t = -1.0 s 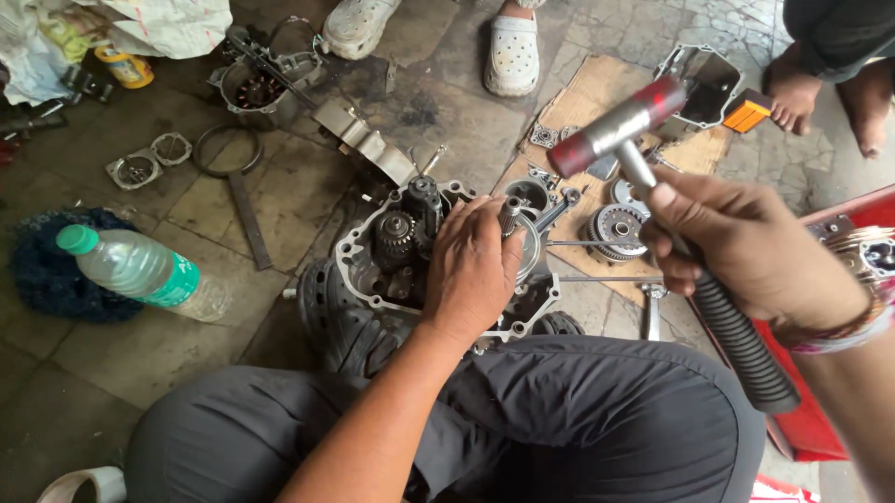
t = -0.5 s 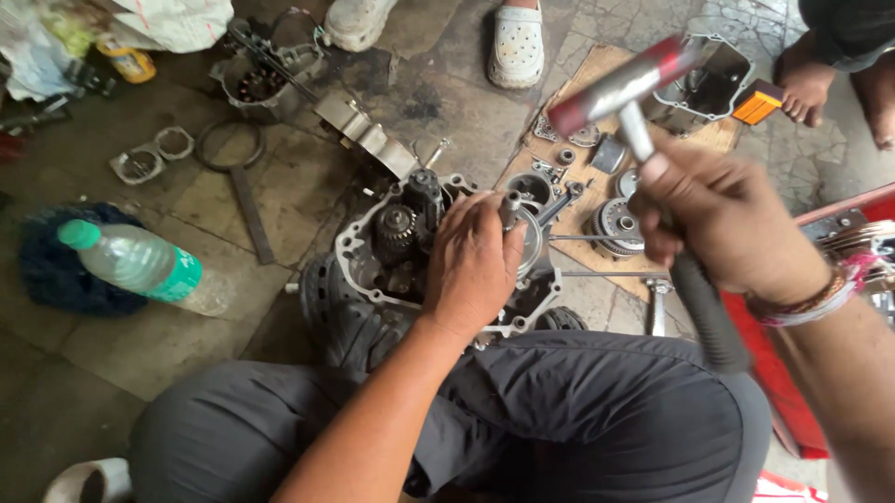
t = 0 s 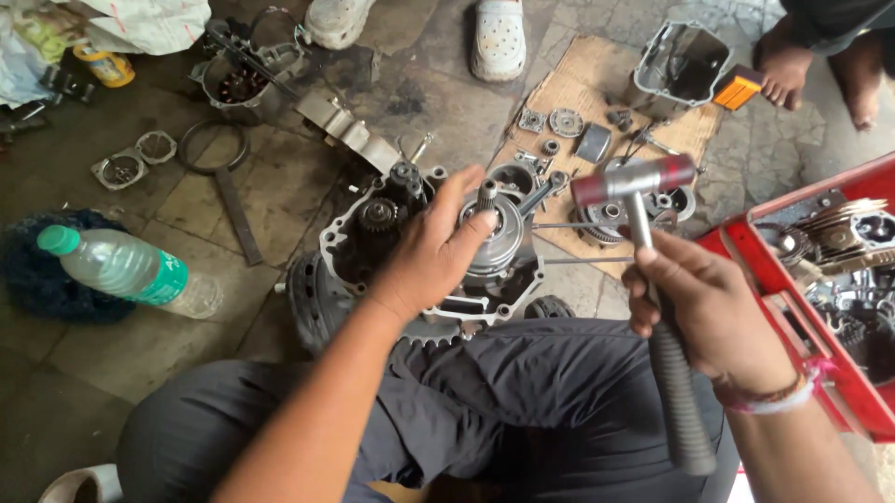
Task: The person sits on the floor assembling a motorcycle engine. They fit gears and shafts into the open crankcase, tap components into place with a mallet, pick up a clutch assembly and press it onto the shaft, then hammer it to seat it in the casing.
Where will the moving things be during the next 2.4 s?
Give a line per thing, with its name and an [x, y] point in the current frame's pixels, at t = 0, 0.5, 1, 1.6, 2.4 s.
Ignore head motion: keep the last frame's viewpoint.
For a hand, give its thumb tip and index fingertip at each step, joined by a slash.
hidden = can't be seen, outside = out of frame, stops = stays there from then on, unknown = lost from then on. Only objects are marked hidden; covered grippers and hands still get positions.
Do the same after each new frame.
red-tipped mallet with black grip: [647, 258] [594, 224] [589, 230] [586, 232] [507, 413]
left hand: [486, 215]/[473, 171] [488, 256]/[480, 184] [489, 255]/[481, 184] [487, 257]/[485, 190] [453, 222]/[467, 153]
right hand: [645, 252]/[613, 236] [594, 263]/[588, 208] [598, 264]/[587, 212] [588, 266]/[581, 217] [512, 446]/[509, 430]

